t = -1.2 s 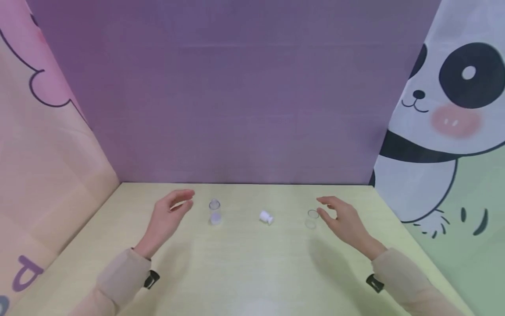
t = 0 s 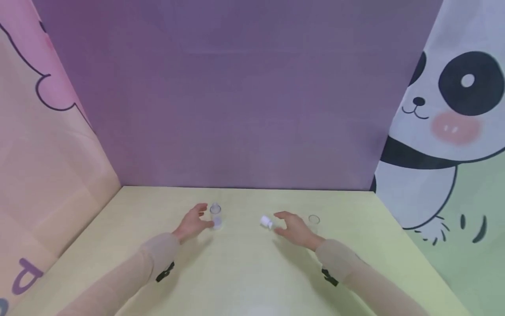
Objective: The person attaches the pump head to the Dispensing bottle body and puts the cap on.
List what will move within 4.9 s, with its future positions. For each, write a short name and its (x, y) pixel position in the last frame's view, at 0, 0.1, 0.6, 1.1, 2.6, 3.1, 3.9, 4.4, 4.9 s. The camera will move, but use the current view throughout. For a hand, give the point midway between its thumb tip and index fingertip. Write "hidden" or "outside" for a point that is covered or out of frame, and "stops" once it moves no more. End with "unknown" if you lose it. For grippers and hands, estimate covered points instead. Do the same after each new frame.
clear plastic bottle body: (216, 216) (216, 216) (216, 216) (217, 215) (216, 212) (218, 207) (223, 215) (228, 222) (231, 228)
white pump head: (267, 222) (267, 222) (267, 222) (267, 221) (266, 217) (268, 211) (278, 218) stops
left hand: (211, 213) (212, 214) (215, 216) (219, 218) (218, 215) (220, 209) (223, 217) (228, 224) (231, 227)
right hand: (276, 222) (274, 221) (270, 220) (267, 222) (267, 219) (269, 213) (278, 217) stops

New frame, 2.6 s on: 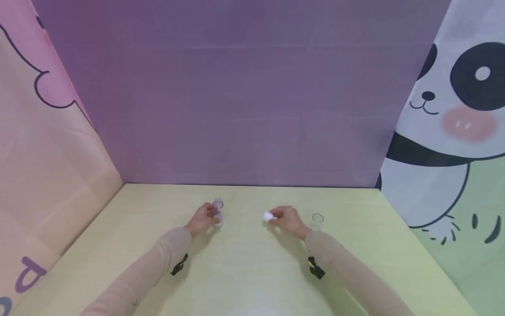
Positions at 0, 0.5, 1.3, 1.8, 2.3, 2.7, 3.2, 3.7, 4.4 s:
clear plastic bottle body: (218, 212) (221, 207) (224, 215) (229, 222) (233, 228) (234, 227) (237, 227) (241, 230) (243, 230)
white pump head: (270, 217) (272, 211) (282, 218) (279, 220) (279, 220) (278, 218) (277, 217) (268, 219) (265, 220)
left hand: (220, 214) (222, 208) (226, 217) (231, 224) (234, 228) (236, 227) (238, 229) (242, 231) (245, 230)
right hand: (270, 218) (273, 212) (282, 217) (279, 219) (279, 219) (279, 215) (277, 214) (269, 216) (266, 217)

